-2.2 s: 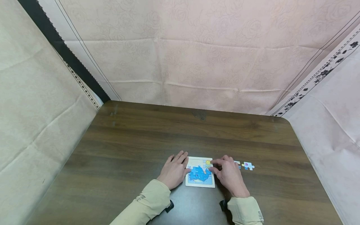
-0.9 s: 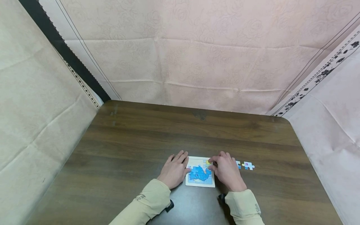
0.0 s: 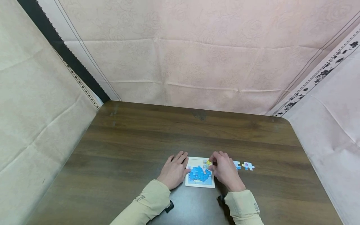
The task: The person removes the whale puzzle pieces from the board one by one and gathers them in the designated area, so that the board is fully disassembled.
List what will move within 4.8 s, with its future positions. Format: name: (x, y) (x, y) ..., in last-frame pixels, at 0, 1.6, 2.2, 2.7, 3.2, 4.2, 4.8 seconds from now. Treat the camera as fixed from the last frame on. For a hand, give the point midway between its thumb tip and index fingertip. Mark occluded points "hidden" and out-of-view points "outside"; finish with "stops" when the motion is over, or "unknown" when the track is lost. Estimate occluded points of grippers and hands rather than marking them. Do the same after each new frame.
puzzle piece with yellow sun: (208, 164) (211, 163) (231, 162) (249, 162) (258, 164) stops
right hand: (208, 165) (212, 163) (233, 161) (251, 160) (260, 162) (262, 164) (261, 165)

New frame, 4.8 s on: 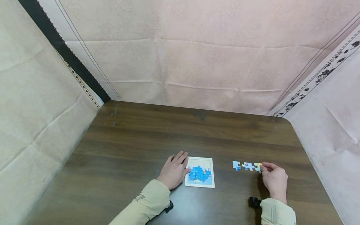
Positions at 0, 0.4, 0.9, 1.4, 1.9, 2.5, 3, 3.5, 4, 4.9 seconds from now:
right hand: (261, 165) (261, 165) (262, 165) (262, 165) (262, 166) (260, 164) (252, 162) (235, 160) (215, 163) (202, 170)

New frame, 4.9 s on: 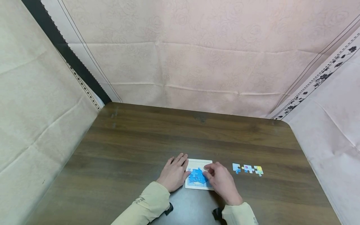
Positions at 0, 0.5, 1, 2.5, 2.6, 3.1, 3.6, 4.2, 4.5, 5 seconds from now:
right hand: (203, 172) (201, 172) (198, 173) (194, 173) stops

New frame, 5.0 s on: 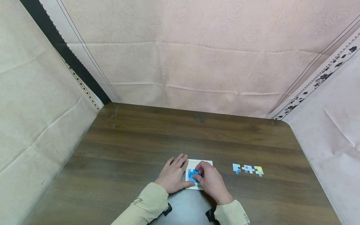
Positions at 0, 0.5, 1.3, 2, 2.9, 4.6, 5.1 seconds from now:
blue whale-head puzzle piece: (193, 174) (193, 173) (193, 174) (193, 174) (198, 170) (237, 180) (238, 181)
right hand: (193, 174) (194, 173) (194, 173) (194, 174) (199, 169) (238, 180) (239, 180)

